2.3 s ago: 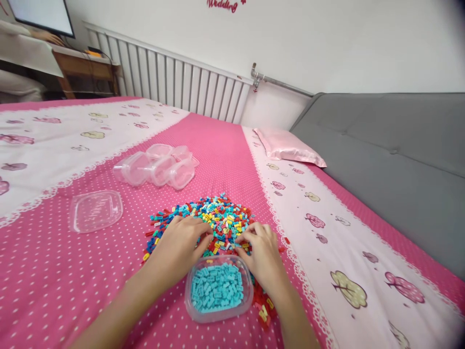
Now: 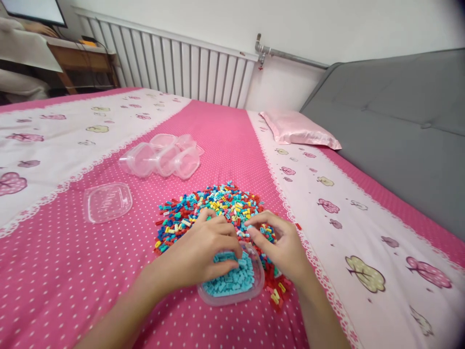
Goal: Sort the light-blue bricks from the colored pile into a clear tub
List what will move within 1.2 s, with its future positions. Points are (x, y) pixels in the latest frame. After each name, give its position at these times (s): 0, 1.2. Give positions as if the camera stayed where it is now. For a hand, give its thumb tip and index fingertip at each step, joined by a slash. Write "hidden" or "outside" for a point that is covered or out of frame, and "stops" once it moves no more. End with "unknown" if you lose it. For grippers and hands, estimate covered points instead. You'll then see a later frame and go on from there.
small light-blue brick: (248, 229) (238, 243)
left hand: (238, 260)/(240, 262) (241, 249)/(236, 245)
right hand: (250, 227)/(246, 225) (237, 243)/(243, 244)

